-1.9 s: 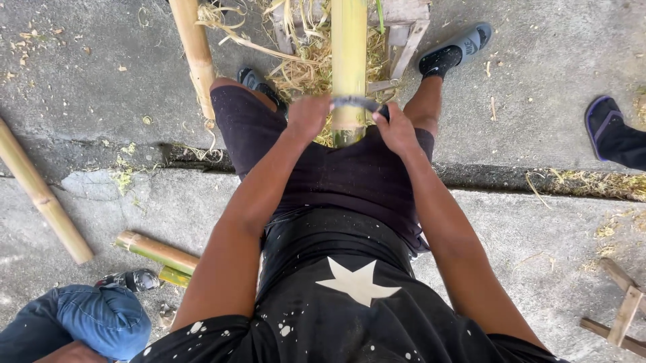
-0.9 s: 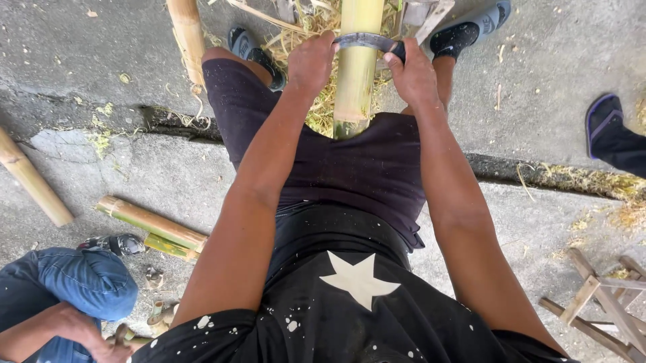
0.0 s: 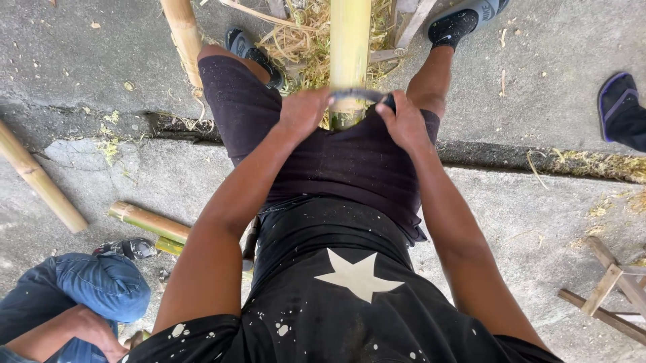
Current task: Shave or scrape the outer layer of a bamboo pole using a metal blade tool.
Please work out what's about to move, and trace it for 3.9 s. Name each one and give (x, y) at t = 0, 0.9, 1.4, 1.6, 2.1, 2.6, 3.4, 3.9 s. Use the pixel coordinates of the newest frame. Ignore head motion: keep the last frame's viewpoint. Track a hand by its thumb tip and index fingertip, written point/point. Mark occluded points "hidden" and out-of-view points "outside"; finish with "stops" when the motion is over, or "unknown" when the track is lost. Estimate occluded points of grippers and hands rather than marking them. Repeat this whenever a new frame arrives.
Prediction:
curved metal sickle with black handle: (364, 94) (368, 76) (371, 23) outside outside (363, 5) outside outside
thick, partly shaved green bamboo pole: (350, 45) (350, 45) (350, 45) (350, 45) (350, 45) (350, 45) outside outside
left hand: (333, 97)/(325, 97) (338, 79)/(326, 82) (339, 30)/(328, 28) outside outside (326, 11)/(316, 14) (333, 52)/(310, 20) outside
right hand: (377, 105)/(389, 96) (383, 84)/(395, 77) (386, 39)/(399, 30) (382, 1)/outside outside (378, 18)/(392, 12) (444, 15)/(447, 19) outside

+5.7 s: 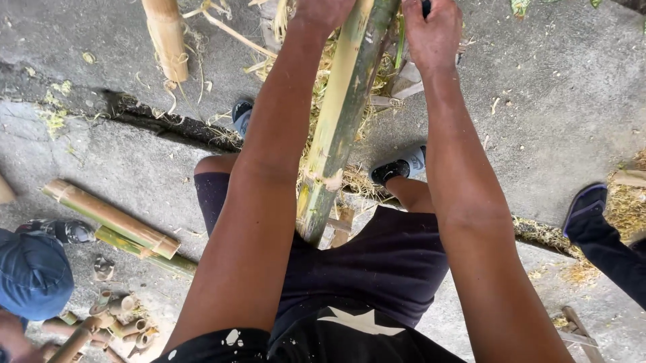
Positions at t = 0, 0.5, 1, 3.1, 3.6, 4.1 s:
curved metal sickle with black handle: (425, 6) (415, 39) (368, 125) hidden (400, 72) (374, 168)
right hand: outside/(410, 8) (400, 31)/(401, 35) (373, 135)/(379, 139) (413, 22)/(415, 39) (394, 76)/(394, 80) (383, 178)/(391, 182)

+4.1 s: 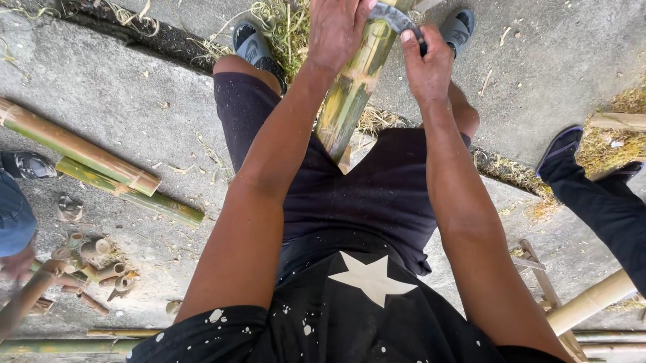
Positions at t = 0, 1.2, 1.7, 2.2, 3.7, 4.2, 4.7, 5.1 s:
curved metal sickle with black handle: (397, 18) outside outside outside hidden outside outside (384, 33)
right hand: (405, 33)/(410, 43) outside unknown

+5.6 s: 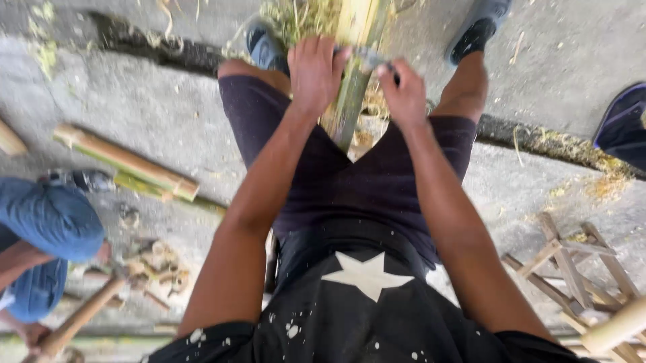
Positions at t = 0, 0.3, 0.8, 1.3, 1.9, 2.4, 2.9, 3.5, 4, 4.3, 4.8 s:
curved metal sickle with black handle: (369, 56) (374, 41) (370, 83) (366, 52) (365, 59) (367, 74) (362, 68) (361, 66) (359, 78) (362, 53) (362, 86)
left hand: (352, 45)/(336, 48) (354, 43)/(337, 40) (356, 63)/(339, 64) (354, 53)/(339, 51) (348, 52)/(337, 51) (349, 51)/(331, 51) (349, 62)/(331, 59) (346, 66)/(330, 63) stops
right hand: (383, 67)/(386, 72) (384, 70)/(387, 74) (379, 89)/(378, 93) (377, 80)/(378, 88) (377, 78)/(376, 86) (375, 80)/(376, 82) (375, 79)/(376, 84) (375, 80)/(375, 81) (373, 89)/(378, 94) (373, 81)/(378, 89) (374, 83)/(378, 86)

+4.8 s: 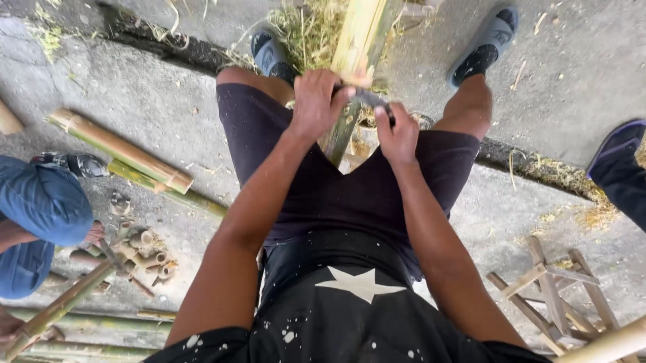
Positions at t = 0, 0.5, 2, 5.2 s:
curved metal sickle with black handle: (368, 98) (368, 85) (410, 12) (387, 25)
left hand: (351, 76)/(336, 70) (353, 68)/(334, 68) (381, 6)/(369, 6) (366, 15)/(353, 9)
right hand: (381, 96)/(384, 98) (381, 88)/(386, 95) (418, 28)/(421, 41) (396, 40)/(397, 47)

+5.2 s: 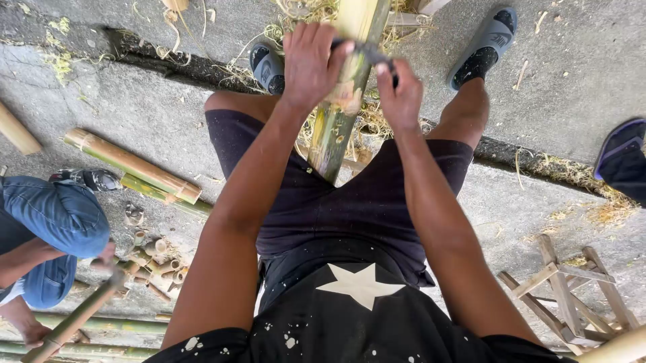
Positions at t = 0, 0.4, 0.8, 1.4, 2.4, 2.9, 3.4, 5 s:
curved metal sickle with black handle: (370, 52) (371, 54) (399, 21) outside hidden hidden (390, 36) (367, 80)
left hand: (348, 46)/(336, 41) (346, 48)/(338, 48) outside outside unknown
right hand: (381, 65)/(383, 71) (384, 66)/(389, 73) outside outside unknown

